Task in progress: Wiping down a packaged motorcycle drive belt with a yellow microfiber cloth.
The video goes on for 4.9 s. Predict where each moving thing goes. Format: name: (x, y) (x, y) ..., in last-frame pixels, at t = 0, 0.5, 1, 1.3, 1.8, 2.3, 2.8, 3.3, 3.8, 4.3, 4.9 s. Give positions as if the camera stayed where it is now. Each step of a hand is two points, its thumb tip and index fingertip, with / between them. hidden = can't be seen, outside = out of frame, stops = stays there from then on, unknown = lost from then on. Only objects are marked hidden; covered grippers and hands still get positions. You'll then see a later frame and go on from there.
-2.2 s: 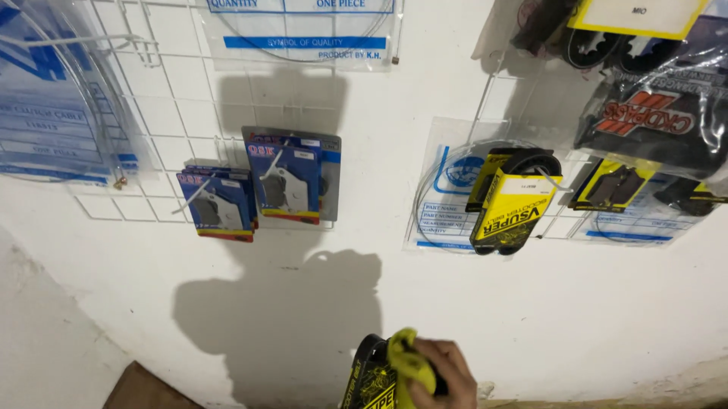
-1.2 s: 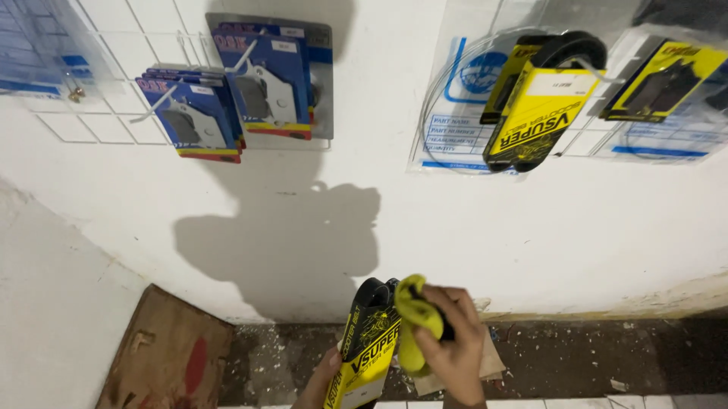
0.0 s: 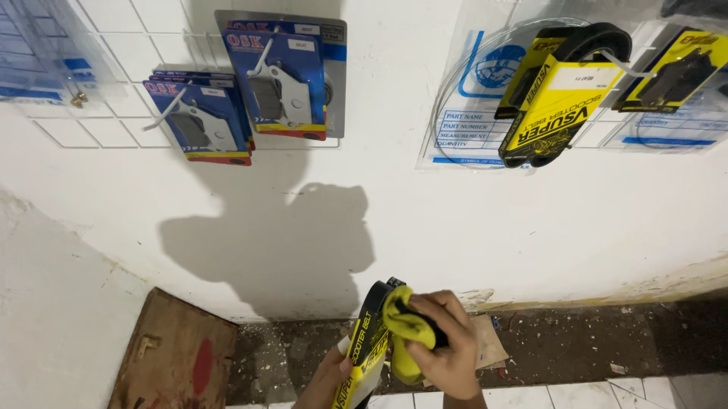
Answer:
drive belt in yellow and black sleeve: (366, 352) (366, 354) (367, 355) (366, 354) (310, 297) (304, 294) (297, 299) (320, 308) (304, 300) (302, 302) (318, 307)
yellow microfiber cloth: (406, 328) (400, 338) (410, 325) (408, 332) (393, 340) (377, 369) (373, 372) (393, 339) (375, 372) (384, 367) (392, 339)
left hand: (353, 365)/(366, 333) (354, 369)/(364, 332) (356, 367)/(363, 332) (353, 365)/(367, 340) (285, 324)/(311, 293) (285, 329)/(305, 306) (284, 341)/(307, 316) (292, 336)/(323, 302) (327, 343)/(322, 325) (293, 346)/(310, 316) (300, 338)/(321, 307)
right hand: (406, 333)/(410, 298) (399, 337)/(402, 304) (409, 328)/(414, 292) (407, 330)/(408, 295) (397, 346)/(393, 310) (371, 383)/(368, 351) (368, 382)/(364, 350) (391, 343)/(387, 309) (372, 386)/(367, 354) (375, 378)/(373, 345) (391, 344)/(388, 311)

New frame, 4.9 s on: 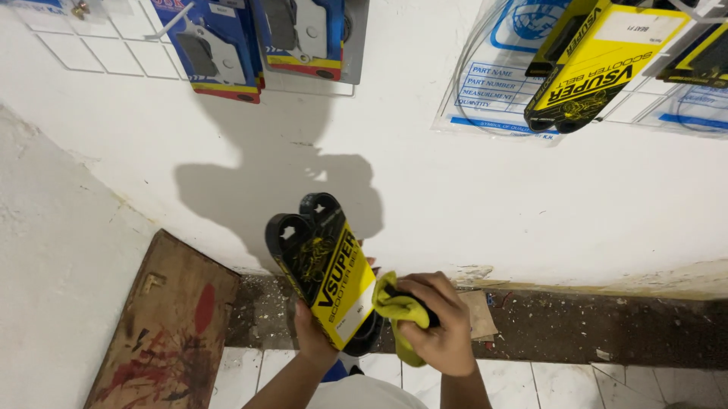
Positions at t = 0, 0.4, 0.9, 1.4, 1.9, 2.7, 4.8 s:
drive belt in yellow and black sleeve: (325, 273) (305, 261) (312, 267) (340, 283) (302, 273) (314, 263) (316, 264)
yellow microfiber cloth: (399, 311) (381, 338) (386, 332) (400, 307) (382, 334) (389, 329) (372, 342)
left hand: (305, 301)/(329, 273) (300, 311)/(322, 278) (308, 316)/(326, 290) (315, 310)/(344, 287) (319, 314)/(319, 297) (294, 295)/(316, 267) (289, 295)/(316, 272)
right hand: (397, 316)/(398, 283) (375, 347)/(374, 318) (382, 346)/(379, 311) (397, 310)/(399, 279) (375, 351)/(374, 315) (382, 337)/(383, 307) (371, 361)/(362, 333)

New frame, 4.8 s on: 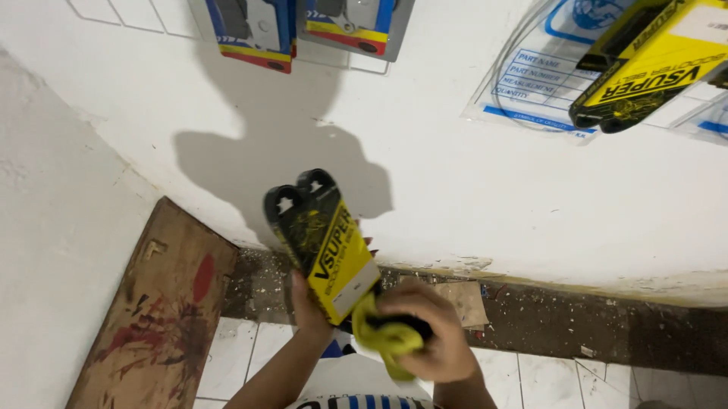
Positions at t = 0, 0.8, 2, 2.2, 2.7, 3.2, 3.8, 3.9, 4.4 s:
drive belt in yellow and black sleeve: (323, 247) (346, 263) (359, 281) (319, 257) (311, 258) (324, 264) (321, 260) (316, 256) (333, 263)
yellow microfiber cloth: (386, 334) (409, 301) (409, 310) (388, 332) (377, 344) (399, 309) (376, 344) (381, 344) (402, 302)
left hand: (295, 277)/(322, 255) (315, 279)/(339, 262) (330, 300)/(364, 277) (292, 286)/(319, 267) (320, 300)/(331, 284) (297, 291)/(325, 260) (312, 309)/(337, 275) (301, 303)/(331, 279) (302, 283)/(337, 254)
right hand: (385, 353)/(376, 324) (398, 307)/(405, 276) (400, 314)/(405, 283) (385, 341)/(383, 308) (373, 349)/(370, 321) (393, 314)/(397, 283) (377, 346)/(371, 321) (379, 346)/(371, 324) (396, 309)/(402, 274)

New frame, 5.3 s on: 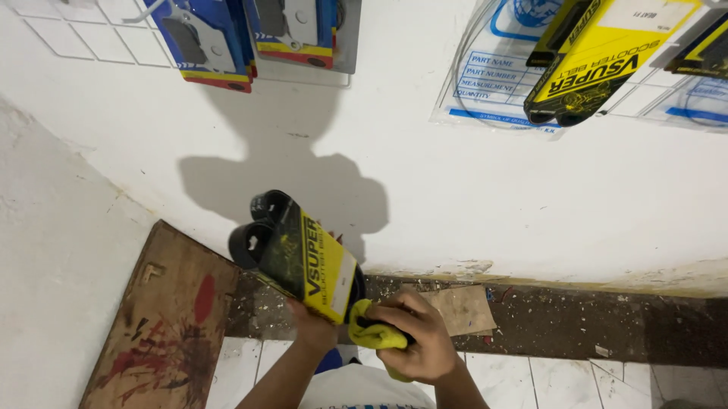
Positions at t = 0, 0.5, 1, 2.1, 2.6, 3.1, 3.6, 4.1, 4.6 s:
drive belt in yellow and black sleeve: (300, 258) (354, 273) (378, 283) (371, 289) (371, 291) (372, 291) (369, 296) stops
yellow microfiber cloth: (377, 333) (409, 288) (410, 286) (390, 303) (409, 274) (393, 301) (400, 285) (393, 298) (398, 290)
left hand: (323, 300)/(321, 279) (322, 289)/(350, 266) (362, 295)/(383, 275) (354, 296)/(378, 284) (352, 301)/(376, 285) (363, 308)/(375, 274) (366, 322)/(369, 279) (369, 326)/(373, 282) (367, 328)/(373, 280)
right hand: (375, 346)/(368, 311) (402, 289)/(411, 259) (401, 296)/(407, 263) (380, 309)/(386, 279) (396, 282)/(401, 254) (387, 307)/(395, 271) (395, 293)/(395, 256) (389, 295)/(395, 262) (392, 289)/(400, 259)

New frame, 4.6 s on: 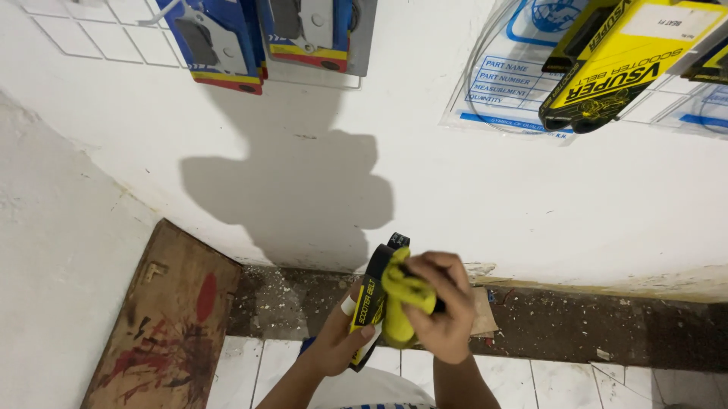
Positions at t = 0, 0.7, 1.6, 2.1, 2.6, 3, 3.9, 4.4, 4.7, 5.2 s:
drive belt in yellow and black sleeve: (372, 301) (361, 305) (351, 294) (339, 286) (328, 284) (328, 282) (329, 277) (331, 278) (330, 278) (316, 273)
yellow microfiber cloth: (405, 293) (397, 291) (394, 302) (370, 343) (376, 325) (382, 319) (380, 348) (390, 315) (391, 306) (362, 351)
left hand: (372, 330)/(379, 282) (351, 328)/(363, 295) (327, 315)/(351, 303) (318, 313)/(346, 305) (312, 317)/(338, 319) (316, 317)/(340, 306) (314, 311)/(340, 306) (316, 314)/(344, 309) (312, 316)/(342, 311) (310, 315)/(336, 307)
right hand: (399, 291)/(407, 262) (390, 302)/(396, 268) (384, 305)/(379, 279) (366, 338)/(352, 313) (360, 335)/(355, 305) (372, 327)/(368, 295) (374, 357)/(362, 325) (377, 322)/(373, 289) (379, 313)/(378, 279) (359, 348)/(349, 323)

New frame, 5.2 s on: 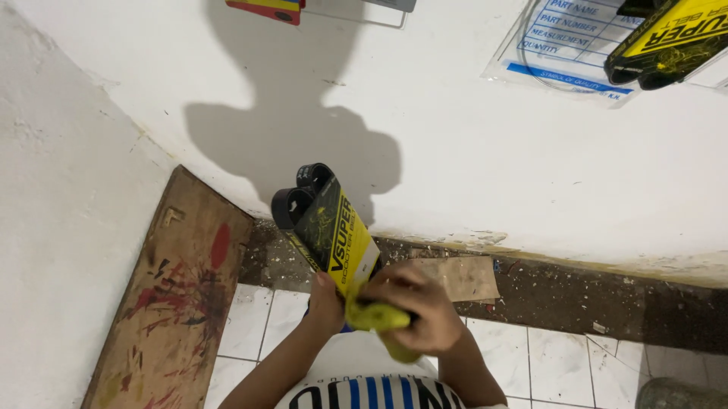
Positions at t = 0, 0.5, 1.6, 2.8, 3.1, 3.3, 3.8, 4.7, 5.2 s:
drive belt in yellow and black sleeve: (329, 234) (333, 237) (361, 242) (385, 254) (391, 264) (385, 247) (379, 257) (384, 269) (387, 260)
yellow microfiber cloth: (379, 317) (386, 316) (384, 319) (413, 284) (440, 261) (397, 315) (415, 300) (429, 281) (384, 316)
left hand: (321, 275)/(346, 268) (319, 280)/(341, 276) (347, 283)/(366, 267) (360, 284)/(382, 257) (361, 282)/(384, 256) (360, 282)/(384, 256) (355, 282)/(381, 256) (364, 288)/(389, 269) (360, 288)/(380, 268)
right hand: (374, 313)/(367, 289) (376, 322)/(370, 292) (379, 316)/(376, 291) (408, 292)/(414, 254) (432, 254)/(442, 225) (394, 318)/(390, 288) (404, 308)/(399, 274) (419, 279)/(421, 248) (390, 320)/(381, 292)

